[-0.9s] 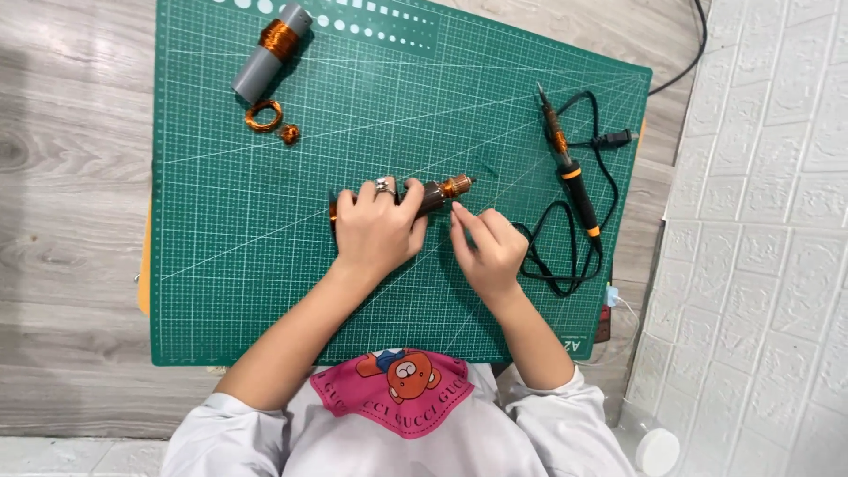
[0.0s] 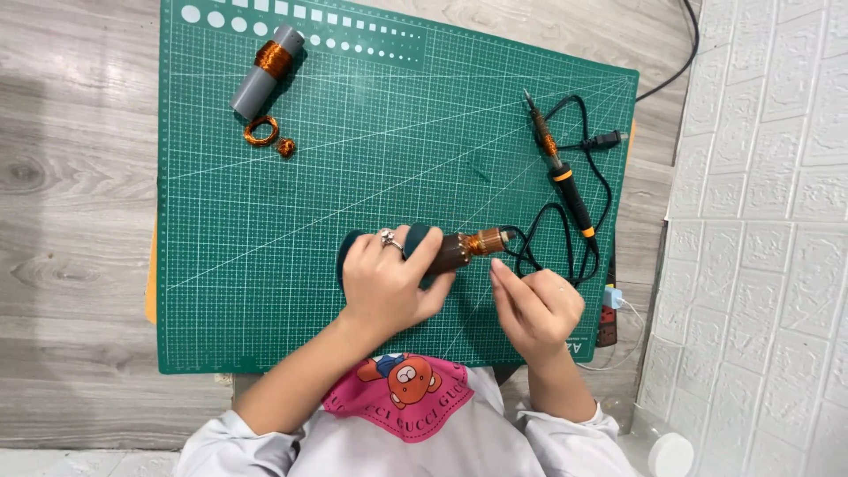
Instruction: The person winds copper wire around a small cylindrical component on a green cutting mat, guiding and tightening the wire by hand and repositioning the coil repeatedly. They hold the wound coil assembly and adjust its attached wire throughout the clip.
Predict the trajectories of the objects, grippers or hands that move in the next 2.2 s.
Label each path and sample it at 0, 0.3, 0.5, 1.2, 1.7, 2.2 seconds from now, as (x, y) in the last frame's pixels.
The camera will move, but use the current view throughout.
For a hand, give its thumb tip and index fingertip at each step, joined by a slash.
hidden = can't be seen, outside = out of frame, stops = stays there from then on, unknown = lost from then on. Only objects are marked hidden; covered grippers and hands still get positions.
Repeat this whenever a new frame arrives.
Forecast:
motor armature with copper winding: (427, 253) (439, 282) (439, 297) (417, 332) (450, 346) (423, 284)
left hand: (444, 259)/(439, 229) (457, 300)/(454, 264) (454, 319)/(454, 288) (425, 361)/(434, 330) (458, 366)/(457, 339) (433, 297)/(427, 267)
right hand: (498, 266)/(491, 258) (495, 276)/(496, 289) (482, 283)/(494, 306) (515, 308)/(508, 306) (515, 298)/(511, 293) (501, 270)/(497, 270)

